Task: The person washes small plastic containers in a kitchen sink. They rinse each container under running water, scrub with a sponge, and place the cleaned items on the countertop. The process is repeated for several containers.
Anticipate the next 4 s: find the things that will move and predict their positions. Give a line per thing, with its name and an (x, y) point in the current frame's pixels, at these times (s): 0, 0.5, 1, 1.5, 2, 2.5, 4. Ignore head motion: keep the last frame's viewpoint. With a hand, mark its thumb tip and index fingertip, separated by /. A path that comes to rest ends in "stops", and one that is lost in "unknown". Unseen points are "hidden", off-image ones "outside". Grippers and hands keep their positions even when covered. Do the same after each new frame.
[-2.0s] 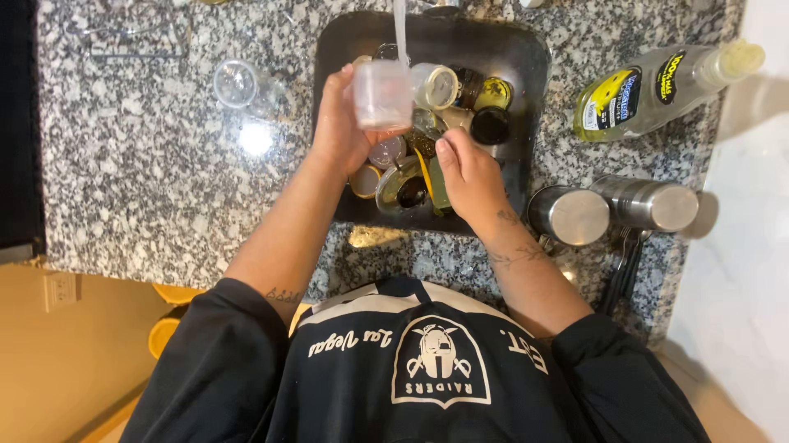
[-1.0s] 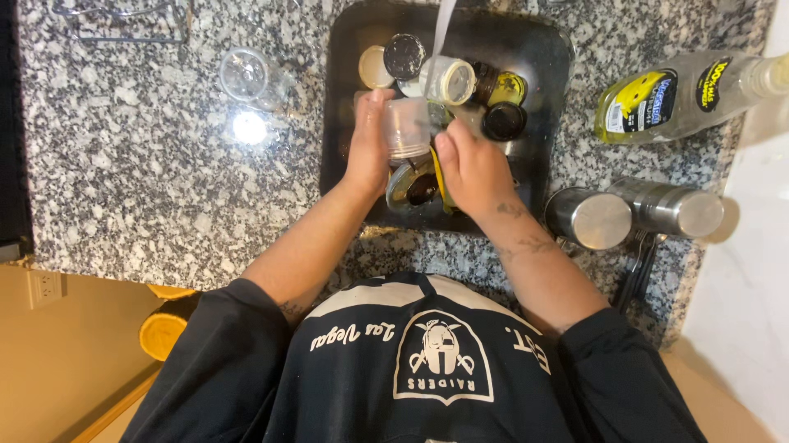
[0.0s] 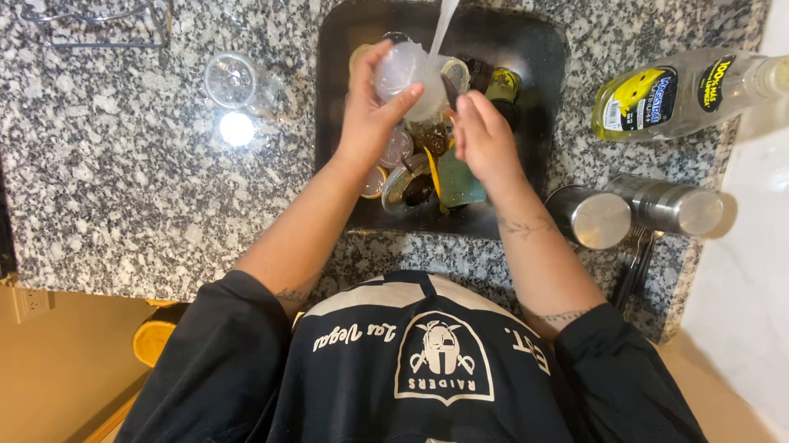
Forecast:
small translucent plastic jar: (408, 79) (416, 95) (416, 103) (426, 121) (423, 129) (415, 133) (412, 136)
wooden-handled knife: (451, 95) (462, 84) (474, 100) (451, 124) (444, 131) (445, 123) hidden
left hand: (419, 89)/(392, 45) (425, 133)/(392, 61) (426, 140)/(404, 76) (427, 136)/(418, 89) (422, 145)/(415, 99) (411, 146)/(400, 99) (414, 163)/(394, 99)
right hand: (463, 98)/(450, 122) (442, 99)/(439, 91) (485, 115)/(471, 105) (456, 131)/(463, 146) (450, 137)/(459, 154) (450, 125)/(451, 145) (434, 146)/(446, 154)

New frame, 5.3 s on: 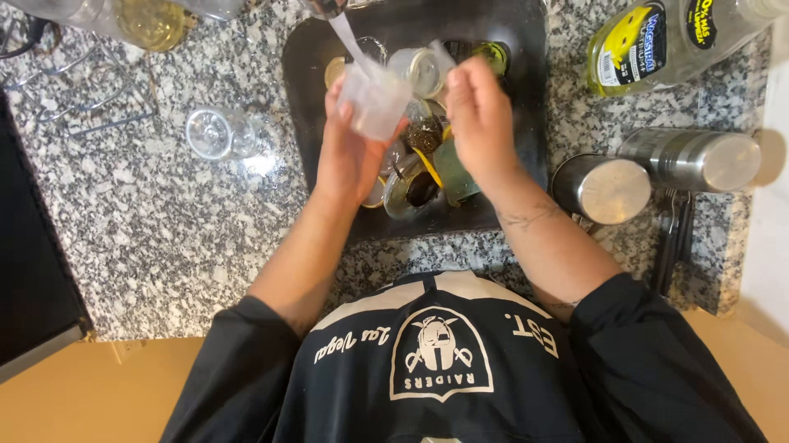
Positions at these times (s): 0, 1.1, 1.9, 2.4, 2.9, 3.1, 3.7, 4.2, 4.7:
small translucent plastic jar: (374, 101) (387, 110) (372, 115) (368, 116) (408, 138) (398, 146) (391, 155) stops
wooden-handled knife: (444, 59) (400, 112) (389, 112) (391, 109) (442, 123) (473, 152) (469, 146) (465, 166) (463, 156)
left hand: (349, 106)/(352, 79) (371, 116)/(385, 83) (357, 119)/(366, 91) (346, 123)/(364, 102) (385, 151)/(395, 101) (376, 147)/(391, 95) (364, 144)/(385, 108) (365, 144)/(384, 108) (345, 137)/(372, 107)
right hand: (456, 75)/(449, 99) (411, 121)/(422, 130) (398, 118)/(407, 126) (397, 122)/(402, 129) (450, 131)/(456, 146) (436, 140)/(456, 155) (428, 139)/(448, 154) (403, 163)/(424, 170) (407, 147)/(429, 160)

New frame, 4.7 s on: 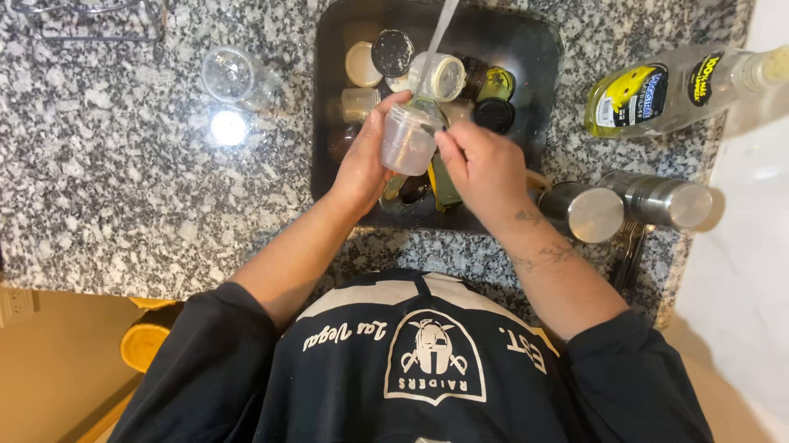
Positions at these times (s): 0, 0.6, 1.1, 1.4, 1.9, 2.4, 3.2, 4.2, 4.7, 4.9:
small translucent plastic jar: (409, 139) (420, 127) (414, 127) (411, 124) (414, 123) (421, 103) (431, 90) (408, 125) (415, 143) (414, 143)
wooden-handled knife: (486, 155) (478, 157) (486, 142) (476, 149) (480, 152) (470, 154) (463, 93) (463, 143) (518, 154) (526, 148)
left hand: (373, 114)/(401, 94) (390, 98)/(419, 82) (389, 95)/(415, 86) (390, 88)/(413, 83) (392, 89)/(419, 85) (393, 72)/(422, 70) (427, 83)/(419, 57) (407, 116)/(407, 86) (400, 125)/(419, 110) (396, 125)/(413, 118)
right hand: (436, 135)/(451, 153) (428, 142)/(442, 158) (444, 127)/(455, 137) (428, 136)/(442, 151) (433, 131)/(438, 148) (424, 137)/(438, 152) (469, 101)/(468, 123) (470, 145)/(462, 154) (457, 135)/(468, 146) (455, 132)/(466, 140)

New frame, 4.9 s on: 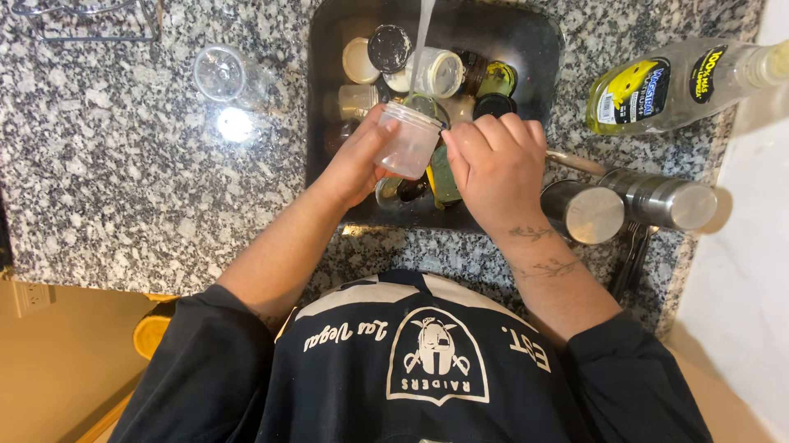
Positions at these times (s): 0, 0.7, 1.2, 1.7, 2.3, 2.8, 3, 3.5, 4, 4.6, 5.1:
wooden-handled knife: (518, 148) (514, 149) (513, 148) (519, 150) (509, 145) (497, 150) (493, 154) (512, 144) (513, 146) (515, 150) (507, 153)
left hand: (388, 123)/(407, 115) (391, 121)/(404, 114) (403, 125)/(403, 110) (401, 122)/(408, 116) (393, 115)/(402, 115) (392, 121)/(403, 110) (392, 125)/(407, 112) (395, 123)/(420, 100) (418, 154)/(409, 91) (418, 148)/(407, 94) (422, 156)/(404, 98)
right hand: (444, 131)/(457, 139) (452, 131)/(459, 147) (440, 131)/(447, 141) (448, 129)/(457, 140) (441, 127)/(447, 140) (448, 118)/(444, 137) (442, 124)/(443, 149) (446, 125)/(456, 146) (440, 140)/(450, 148) (449, 138)/(457, 150) (437, 134)/(450, 150)

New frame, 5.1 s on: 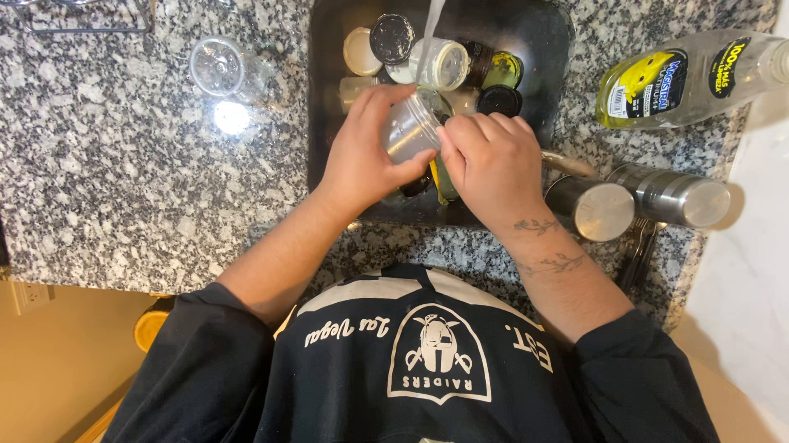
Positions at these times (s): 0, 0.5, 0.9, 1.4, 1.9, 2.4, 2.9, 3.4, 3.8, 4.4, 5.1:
small translucent plastic jar: (411, 128) (405, 67) (401, 108) (402, 113) (391, 105) (395, 86) (392, 100) (404, 74) (378, 77) (392, 73) (382, 85)
wooden-handled knife: (518, 149) (519, 139) (439, 118) (429, 106) (425, 116) (449, 93) (491, 125) (455, 113) (427, 105) (498, 113) (489, 120)
left hand: (428, 152)/(410, 91) (423, 94)/(396, 38) (410, 139)/(406, 85) (407, 144)/(405, 96) (404, 134)/(391, 81) (395, 107)/(408, 45) (390, 124)/(404, 71) (413, 85)/(412, 9) (387, 99)/(378, 17) (398, 65)/(407, 31) (383, 71)/(389, 57)
right hand: (444, 130)/(458, 146) (472, 108)/(476, 115) (443, 123)/(448, 133) (434, 112)/(441, 119) (431, 123)/(438, 136) (453, 88)/(455, 108) (443, 98)/(446, 115) (444, 79)/(442, 95) (433, 97)/(425, 111) (441, 90)/(439, 86) (423, 95)/(422, 92)

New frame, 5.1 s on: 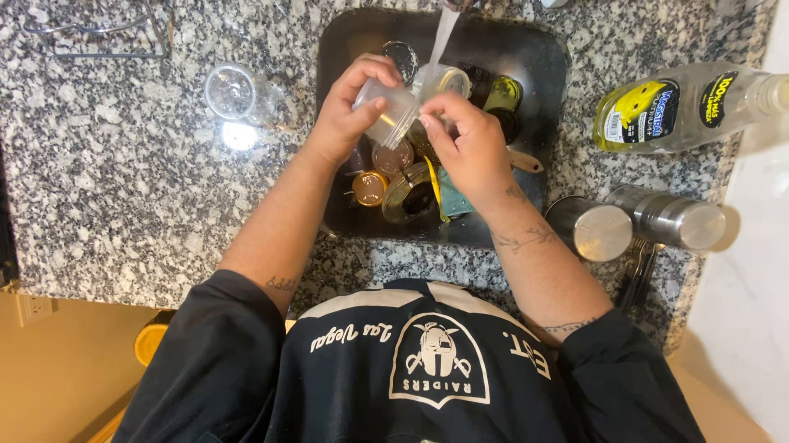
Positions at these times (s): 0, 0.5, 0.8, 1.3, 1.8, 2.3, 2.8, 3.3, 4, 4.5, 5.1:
small translucent plastic jar: (386, 112) (390, 105) (394, 102) (396, 99) (396, 101) (393, 95) (400, 98) (404, 82) (401, 93) (399, 83) (391, 121)
wooden-handled knife: (488, 145) (490, 139) (491, 140) (495, 138) (493, 142) (488, 140) (492, 127) (498, 116) (447, 123) (416, 201) (444, 220)
left hand: (387, 100)/(393, 86) (390, 92)/(396, 77) (398, 88)/(400, 75) (398, 83)/(400, 70) (398, 83)/(398, 74) (393, 61)/(394, 65) (392, 65)/(389, 61) (391, 64)/(396, 50) (368, 57)/(409, 75) (402, 94)/(375, 55) (382, 119)/(375, 93)
right hand: (425, 121)/(424, 118) (430, 116)/(433, 115) (434, 116)/(435, 113) (427, 113)/(427, 114) (424, 126)/(419, 126) (415, 127)/(415, 128) (439, 115)/(433, 106) (451, 100)/(445, 92) (437, 131)/(441, 118) (415, 208)/(419, 198) (471, 187)/(484, 169)

